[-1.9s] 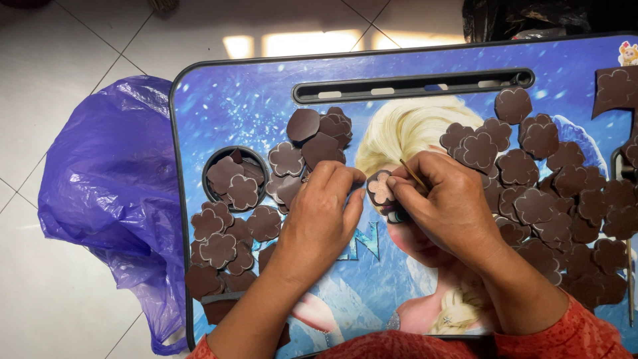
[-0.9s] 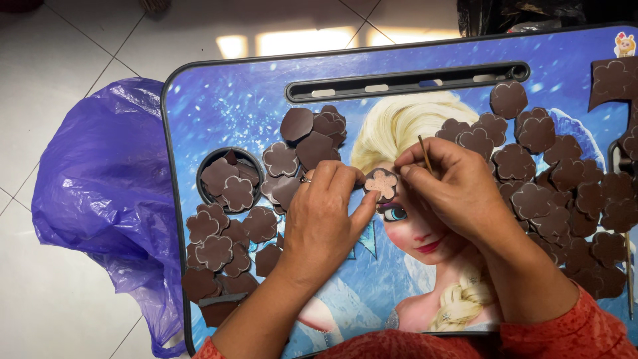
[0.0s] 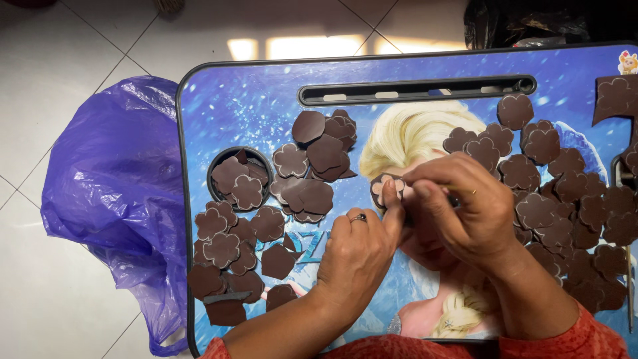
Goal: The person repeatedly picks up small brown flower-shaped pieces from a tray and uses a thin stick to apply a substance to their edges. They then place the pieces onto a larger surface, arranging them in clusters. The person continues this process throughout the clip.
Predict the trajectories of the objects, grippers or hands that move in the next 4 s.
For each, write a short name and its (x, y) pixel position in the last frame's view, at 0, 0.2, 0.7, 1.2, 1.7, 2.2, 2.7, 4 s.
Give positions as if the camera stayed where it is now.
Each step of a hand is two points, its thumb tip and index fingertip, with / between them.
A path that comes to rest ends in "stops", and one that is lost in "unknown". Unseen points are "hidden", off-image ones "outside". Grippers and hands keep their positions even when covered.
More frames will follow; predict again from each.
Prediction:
thin golden stick: (431, 191) (420, 201) (409, 207) (407, 196) (413, 186) (423, 178) (427, 181) (435, 187)
left hand: (386, 226)/(384, 184) (373, 224)/(373, 216) (372, 228)/(366, 234) (372, 224)/(370, 224) (376, 222)/(378, 187) (389, 222)/(382, 179) (398, 226)/(384, 181) (378, 215)/(387, 182)
right hand: (424, 178)/(419, 175) (394, 197)/(394, 194) (385, 202)/(387, 196) (384, 193)/(386, 188) (394, 180)/(397, 181) (404, 170)/(406, 175) (409, 173)/(412, 178) (419, 181)/(424, 186)

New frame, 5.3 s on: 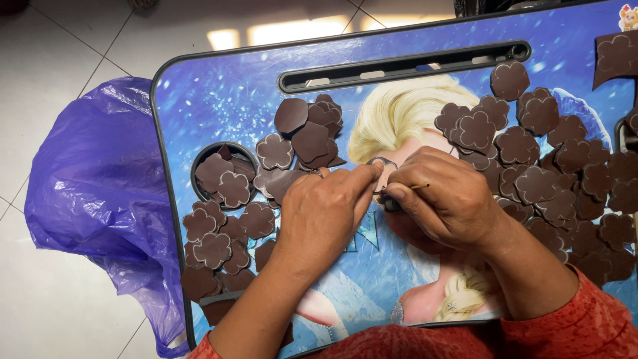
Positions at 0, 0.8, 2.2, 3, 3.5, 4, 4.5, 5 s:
pink flower-shaped template: (384, 175) (384, 175) hidden (372, 176) (376, 170) (388, 151) (395, 138) (400, 135)
thin golden stick: (403, 189) (397, 190) hidden hidden (406, 158) (431, 136) (443, 128) (457, 117)
brown piece with flower outline: (383, 174) (383, 174) (387, 169) (498, 134) stops
plain rounded brown piece: (291, 116) (291, 116) (291, 116) (291, 116) (288, 101) (288, 104) (305, 150) (394, 171)
left hand: (375, 184)/(376, 169) (369, 183)/(374, 168) (381, 171)/(365, 158) (362, 179)/(342, 170) (290, 120)/(285, 111) (287, 121)/(277, 84) (328, 146)/(325, 130) (392, 191)/(383, 154)
right hand: (392, 189)/(396, 186) (382, 191)/(385, 186) (406, 165)/(389, 144) (391, 172)/(383, 158) (390, 166)/(386, 157) (402, 149)/(396, 145) (414, 138)/(406, 138) (420, 136)/(414, 126)

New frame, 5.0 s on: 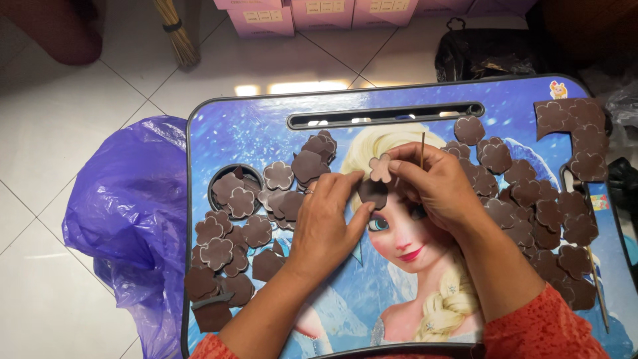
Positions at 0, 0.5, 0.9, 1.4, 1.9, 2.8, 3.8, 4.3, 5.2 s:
pink flower-shaped template: (381, 168) (382, 168) (370, 189) stops
thin golden stick: (423, 152) (426, 151) (409, 169) (397, 178) (410, 167) stops
left hand: (368, 207)/(360, 175) (363, 206)/(355, 176) (361, 203)/(355, 174) (355, 201)/(355, 176) (362, 202)/(358, 178) (357, 195)/(354, 179) (350, 193)/(354, 179) (356, 194)/(355, 180) (368, 204)/(357, 179)
right hand: (394, 165)/(390, 159) (394, 163)/(390, 156) (380, 182)/(379, 176) (376, 183)/(377, 174) (392, 181)/(383, 173) (387, 191)/(384, 183) (386, 191)/(383, 184) (391, 187)/(387, 180) (380, 194)/(378, 173)

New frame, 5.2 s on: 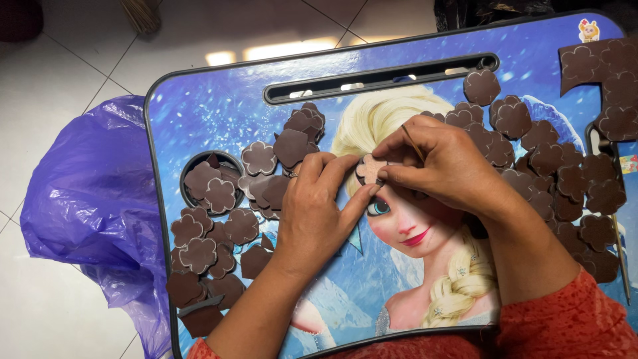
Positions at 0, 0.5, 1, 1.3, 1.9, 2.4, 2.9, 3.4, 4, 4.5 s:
pink flower-shaped template: (372, 170) (370, 171) (372, 171) (373, 169) (370, 170) (390, 158) (373, 169) (367, 169) (368, 166) (373, 165)
thin golden stick: (414, 144) (411, 145) (410, 146) (417, 131) (425, 125) (431, 121) (407, 140) (400, 144) (398, 147) (415, 136)
left hand: (371, 188)/(356, 159) (371, 191)/(358, 156) (374, 194)/(360, 157) (377, 190)/(361, 156) (374, 190)/(357, 151) (376, 194)/(354, 146) (374, 193)/(356, 155) (365, 189)/(352, 158) (367, 177)/(353, 155) (368, 178)/(353, 161)
right hand: (383, 173)/(380, 149) (382, 173)/(373, 152) (385, 165)/(374, 150) (392, 148)/(380, 141) (378, 176)/(371, 152) (397, 141)/(390, 134) (377, 156)/(373, 147) (373, 156)/(371, 145) (375, 158)/(373, 146) (395, 159)/(389, 148)

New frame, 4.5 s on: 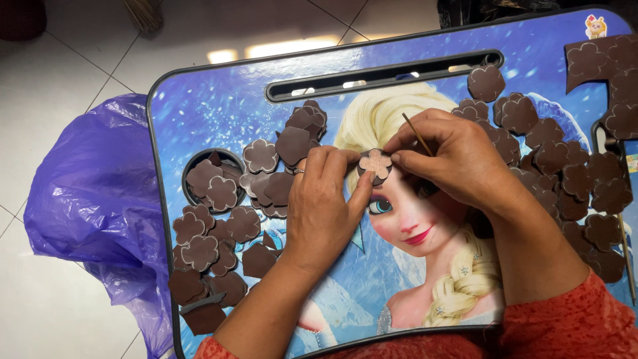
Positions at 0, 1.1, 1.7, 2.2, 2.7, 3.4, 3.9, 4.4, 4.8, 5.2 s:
pink flower-shaped template: (376, 164) (374, 166) (374, 163) (374, 164) (375, 163) (375, 165) (388, 160) (390, 150) (392, 149) (385, 151)
thin golden stick: (418, 135) (414, 141) (414, 141) (413, 142) (432, 113) (406, 143) (430, 125) (431, 117) (428, 118) (427, 121)
plain rounded brown piece: (375, 168) (373, 167) (373, 165) (373, 166) (374, 165) (374, 168) (364, 154) (360, 177) (351, 187) (353, 188)
left hand: (370, 177)/(355, 159) (372, 184)/(356, 160) (371, 182)/(358, 158) (370, 181)/(356, 153) (383, 198)/(373, 166) (362, 186)/(367, 167) (369, 183)/(363, 135) (365, 193)/(360, 146) (362, 182)/(354, 157) (338, 191)/(330, 171)
right hand: (397, 157)/(391, 146) (396, 159)/(389, 146) (396, 158)/(391, 145) (396, 159)/(390, 145) (408, 131)/(397, 130) (388, 161)/(376, 139) (405, 149)/(397, 138) (405, 140)/(396, 130) (403, 136)/(390, 126) (398, 140)/(392, 131)

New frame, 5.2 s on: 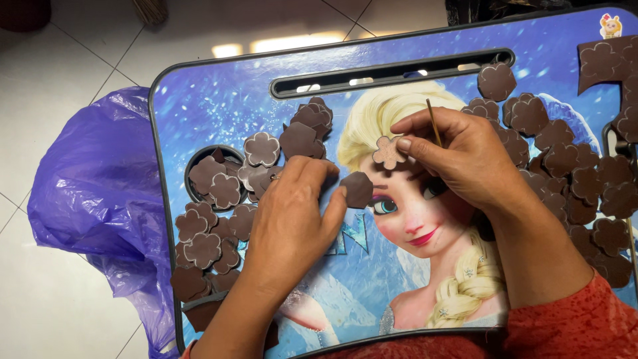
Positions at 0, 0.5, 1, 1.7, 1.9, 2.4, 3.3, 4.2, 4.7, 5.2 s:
pink flower-shaped template: (390, 152) (375, 166) (364, 173) stops
thin golden stick: (434, 123) (428, 145) (402, 152) (397, 158) (396, 159) (409, 143) (405, 153) stops
plain rounded brown piece: (356, 189) (364, 175) stops
left hand: (341, 192)/(333, 171) (364, 201)/(345, 170) (353, 192)/(342, 173) (353, 194)/(340, 176) (354, 194)/(340, 174) (355, 189)/(341, 175) (356, 192)/(341, 174) (361, 196)/(350, 158) (354, 185)/(350, 159) (355, 185)/(351, 160)
right hand: (403, 141)/(397, 131) (392, 155)/(389, 145) (376, 162)/(375, 151) (373, 167)/(365, 154) (372, 169)/(363, 157) (384, 156)/(374, 145) (384, 178)/(369, 152) stops

